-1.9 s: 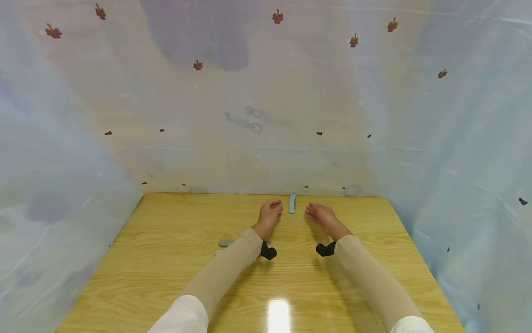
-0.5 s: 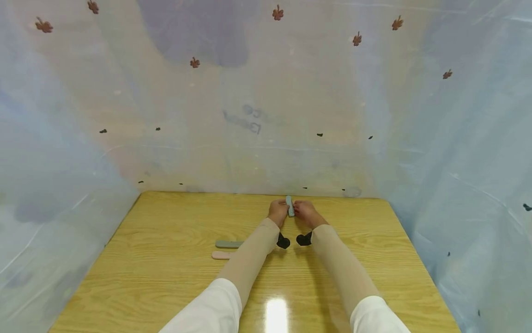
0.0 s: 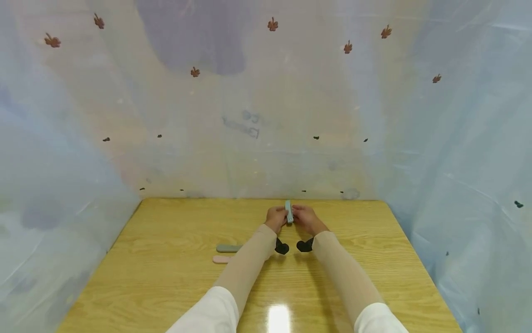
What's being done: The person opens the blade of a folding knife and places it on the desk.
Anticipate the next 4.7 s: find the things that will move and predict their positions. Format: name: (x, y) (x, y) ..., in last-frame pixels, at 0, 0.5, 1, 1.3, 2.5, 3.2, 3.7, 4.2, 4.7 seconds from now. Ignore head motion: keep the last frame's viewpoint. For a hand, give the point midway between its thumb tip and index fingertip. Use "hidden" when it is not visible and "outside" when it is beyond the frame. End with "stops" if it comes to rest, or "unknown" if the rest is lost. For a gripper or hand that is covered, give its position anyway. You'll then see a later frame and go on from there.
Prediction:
light blue folding knife: (288, 212) (288, 213) (287, 209) (284, 210) (271, 246) (268, 252) (269, 253) (268, 255) (265, 256)
left hand: (284, 210) (284, 209) (281, 205) (280, 206) (267, 241) (263, 248) (265, 249) (264, 251) (261, 252)
right hand: (289, 209) (287, 210) (285, 205) (283, 206) (271, 240) (270, 247) stops

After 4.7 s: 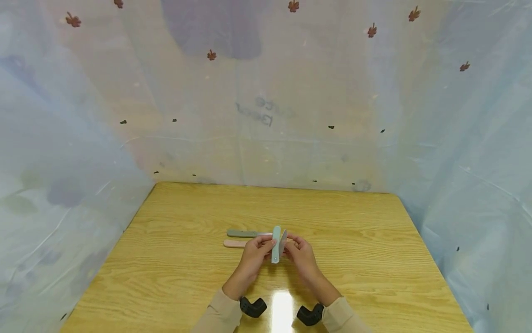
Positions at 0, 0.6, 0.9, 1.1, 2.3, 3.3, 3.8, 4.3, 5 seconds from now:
light blue folding knife: (277, 244) (276, 245) (274, 246) (274, 247) (267, 245) (265, 241) (265, 240) (264, 238) (265, 234)
left hand: (272, 240) (270, 240) (269, 240) (269, 241) (259, 237) (252, 235) (249, 235) stops

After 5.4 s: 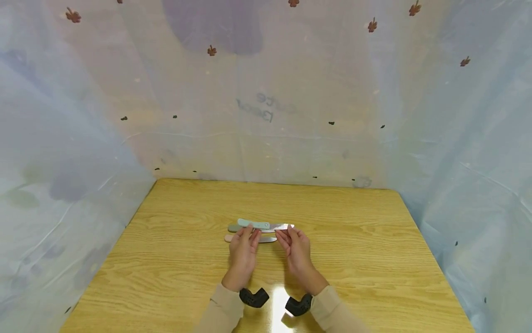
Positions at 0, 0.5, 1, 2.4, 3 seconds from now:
light blue folding knife: (264, 226) (261, 219) (260, 217) (256, 220) (255, 219)
left hand: (245, 226) (242, 221) (242, 219) (239, 221) (234, 219)
right hand: (284, 228) (281, 222) (277, 219) stops

